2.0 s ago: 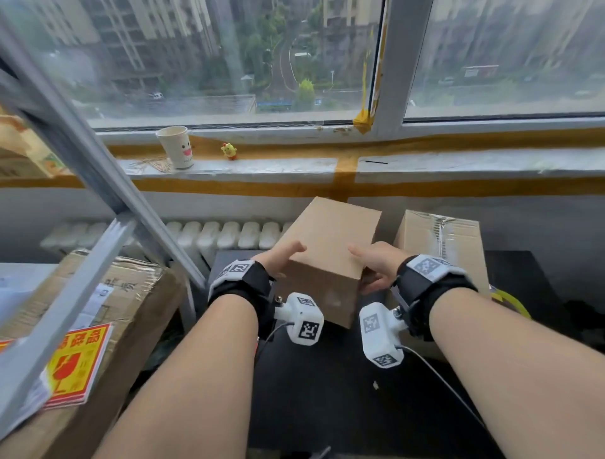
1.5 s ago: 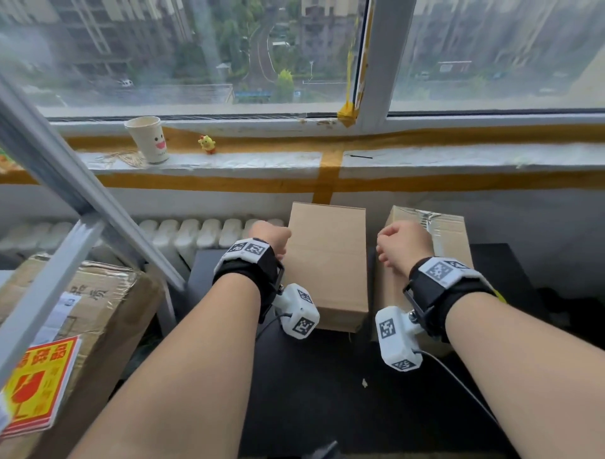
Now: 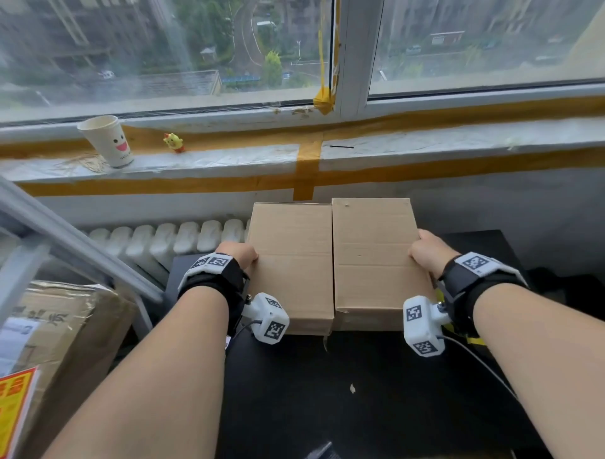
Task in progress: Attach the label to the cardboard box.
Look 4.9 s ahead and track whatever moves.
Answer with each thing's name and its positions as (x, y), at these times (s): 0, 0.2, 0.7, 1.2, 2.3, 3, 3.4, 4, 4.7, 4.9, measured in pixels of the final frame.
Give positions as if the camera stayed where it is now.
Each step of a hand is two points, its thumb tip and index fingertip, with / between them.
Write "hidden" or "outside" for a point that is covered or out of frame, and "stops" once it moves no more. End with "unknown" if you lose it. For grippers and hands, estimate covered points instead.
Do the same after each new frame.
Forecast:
brown cardboard box: (291, 267) (272, 271) stops
brown cardboard box: (378, 263) (378, 263) (384, 248) stops
red and yellow fragile sticker: hidden hidden (209, 348) (209, 348) hidden hidden (192, 348) (206, 366) (206, 366) (208, 372)
white barcode shipping label: hidden (199, 364) (199, 364) (199, 364) (199, 364) (188, 381) (195, 376) (196, 318) (193, 304) (194, 311)
white barcode shipping label: hidden hidden (206, 322) hidden hidden hidden hidden (196, 287) (199, 283) (212, 280)
left hand: (250, 253)/(242, 259) (248, 256)/(244, 257) (168, 297)/(172, 291) (171, 334)/(181, 329) (209, 340)/(204, 340) (193, 356)/(197, 342) (194, 341)/(189, 332) (187, 341)/(180, 332) (201, 346)/(190, 344) (204, 352)/(192, 348)
right hand: (408, 251)/(402, 245) (399, 233)/(404, 213) (246, 242)/(238, 242) (201, 333)/(198, 327) (229, 348)/(204, 307) (218, 339)/(218, 333) (215, 341)/(217, 333) (211, 272)/(213, 275) (222, 283)/(228, 270) (218, 322)/(216, 322)

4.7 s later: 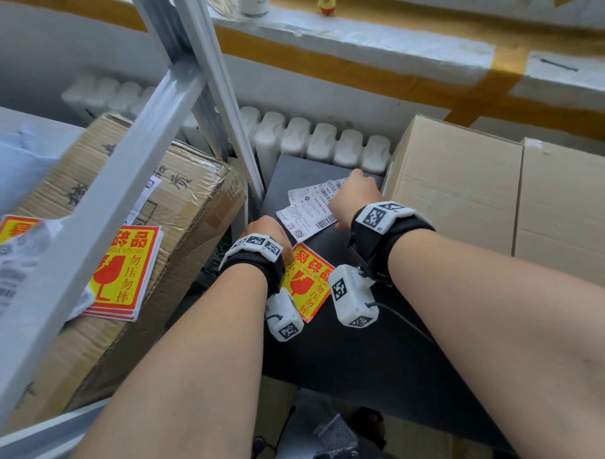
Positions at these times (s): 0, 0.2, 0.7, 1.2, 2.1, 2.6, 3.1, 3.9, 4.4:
red and yellow fragile sticker: (302, 283) (305, 288) (318, 294) (362, 247) (421, 174) (430, 168) (492, 131) (454, 194) (458, 194)
white sticker backing paper: hidden hidden hidden hidden hidden (428, 110) (384, 131) (366, 170) (376, 166)
white barcode shipping label: (310, 214) (324, 223) stops
white barcode shipping label: (315, 193) (331, 194) (331, 194) hidden hidden hidden hidden hidden hidden
left hand: (301, 260)/(289, 254) (309, 268)/(292, 259) (304, 253)/(300, 252) (337, 195)/(342, 196) (405, 125)/(411, 137) (420, 125)/(422, 134) (365, 100)/(362, 102) (347, 147)/(366, 142) (352, 140)/(374, 137)
right hand: (341, 201)/(348, 188) (331, 242)/(334, 242) (317, 262)/(320, 255) (352, 201)/(351, 197) (427, 137)/(429, 111) (449, 116)/(452, 114) (527, 98)/(533, 61) (463, 155)/(443, 129) (447, 182)/(461, 177)

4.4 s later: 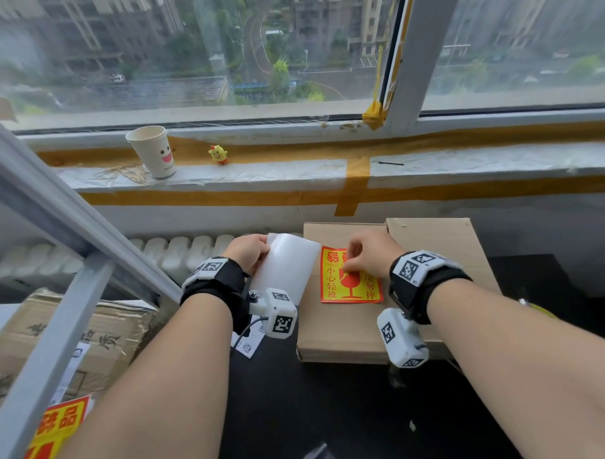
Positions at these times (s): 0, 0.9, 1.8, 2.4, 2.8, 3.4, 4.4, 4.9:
white sticker backing paper: (286, 268) (277, 263) (309, 248) hidden hidden hidden hidden hidden
left hand: (262, 253)/(276, 248) (248, 252)/(262, 246) (280, 233)/(293, 227) (326, 215)/(330, 208) (335, 217)/(335, 218) (338, 229)/(339, 222) (332, 220)/(342, 220) (353, 209)/(346, 208)
right hand: (341, 268)/(349, 263) (322, 272)/(327, 271) (363, 229)/(361, 248) (381, 226)/(378, 216) (388, 227)/(386, 216) (381, 227)/(380, 222) (384, 205)/(396, 189) (386, 205)/(379, 203)

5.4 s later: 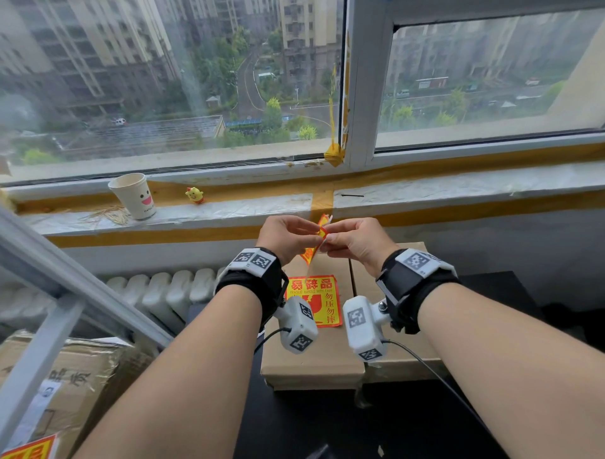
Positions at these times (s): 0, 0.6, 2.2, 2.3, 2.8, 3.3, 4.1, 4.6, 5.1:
red and yellow fragile sticker: (315, 241) (301, 245) (280, 248) (270, 261) (294, 276) (393, 275) (413, 298) (411, 301) (408, 294)
white sticker backing paper: hidden hidden (225, 357) (225, 378) (248, 405) stops
left hand: (323, 238)/(320, 230) (290, 237)/(281, 228) (202, 358)/(193, 356) (203, 379)/(193, 379) (232, 314)/(237, 316) (359, 272)/(358, 277) (379, 297)/(373, 294) (392, 309)/(382, 278) (392, 313)/(383, 270)
right hand: (326, 241)/(321, 234) (335, 241)/(328, 237) (306, 250)/(308, 250) (297, 260)/(299, 259) (321, 271)/(320, 273) (410, 269)/(406, 275) (432, 291)/(430, 291) (409, 305)/(410, 282) (402, 318)/(409, 275)

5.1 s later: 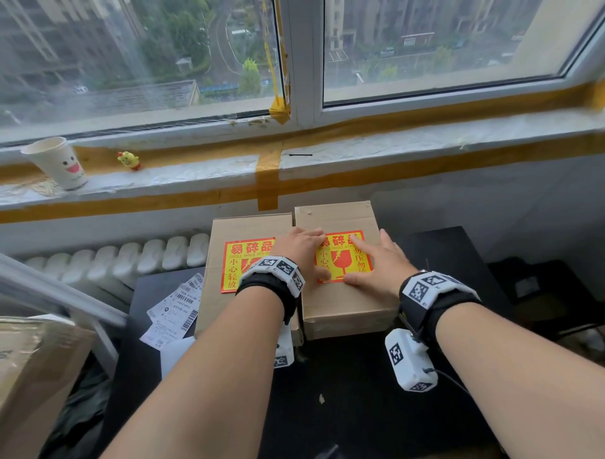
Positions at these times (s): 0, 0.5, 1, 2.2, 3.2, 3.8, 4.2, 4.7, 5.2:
brown cardboard box: (242, 277) (242, 277) (242, 277) (239, 280) (253, 278) (240, 289) (235, 292) (241, 291) (231, 284)
red and yellow fragile sticker: (247, 264) (247, 264) (247, 264) (231, 264) (217, 275) hidden hidden hidden hidden
left hand: (332, 271)/(327, 230) (315, 254)/(325, 232) (270, 238)/(272, 221) (200, 263)/(196, 283) (218, 294)/(221, 294) (218, 273)/(222, 258) (215, 287)/(213, 270) (223, 287)/(218, 275) (305, 233)/(305, 224)
right hand: (343, 275)/(353, 234) (352, 272)/(364, 230) (354, 269)/(366, 268) (267, 253)/(283, 265) (268, 261)/(246, 245) (225, 310)/(231, 276) (224, 344)/(218, 279) (223, 327)/(230, 271) (387, 237)/(390, 246)

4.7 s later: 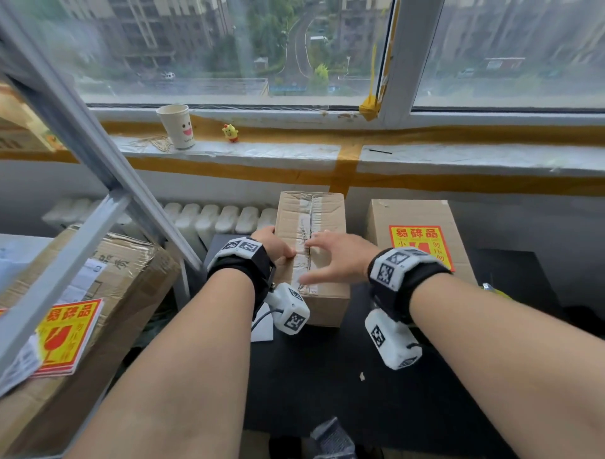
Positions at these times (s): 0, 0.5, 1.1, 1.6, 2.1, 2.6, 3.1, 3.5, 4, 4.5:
brown cardboard box: (420, 254) (420, 254) (411, 255) (425, 248) (422, 254) (415, 241) stops
red and yellow fragile sticker: (421, 247) (421, 247) (407, 244) (391, 240) (386, 237) (380, 234) (375, 231) (375, 231) (375, 231) hidden
white barcode shipping label: (241, 271) (241, 271) (241, 271) (241, 271) (241, 271) (241, 271) (241, 271) (241, 271) (248, 264) (241, 180)
left hand: (296, 252)/(291, 242) (378, 220)/(377, 213) (372, 249)/(374, 257) (384, 245)/(376, 248) (376, 232)/(377, 227) (297, 193)/(309, 186) (224, 236)/(232, 230) (240, 275)/(222, 266) (235, 269)/(233, 272) (238, 198)/(237, 197)
right hand: (298, 281)/(306, 239) (458, 240)/(458, 250) (449, 253)/(443, 277) (440, 232)/(464, 227) (426, 236)/(446, 228) (353, 200)/(354, 191) (289, 214)/(288, 208) (290, 221)/(288, 213) (291, 223)/(289, 213) (282, 196)/(293, 185)

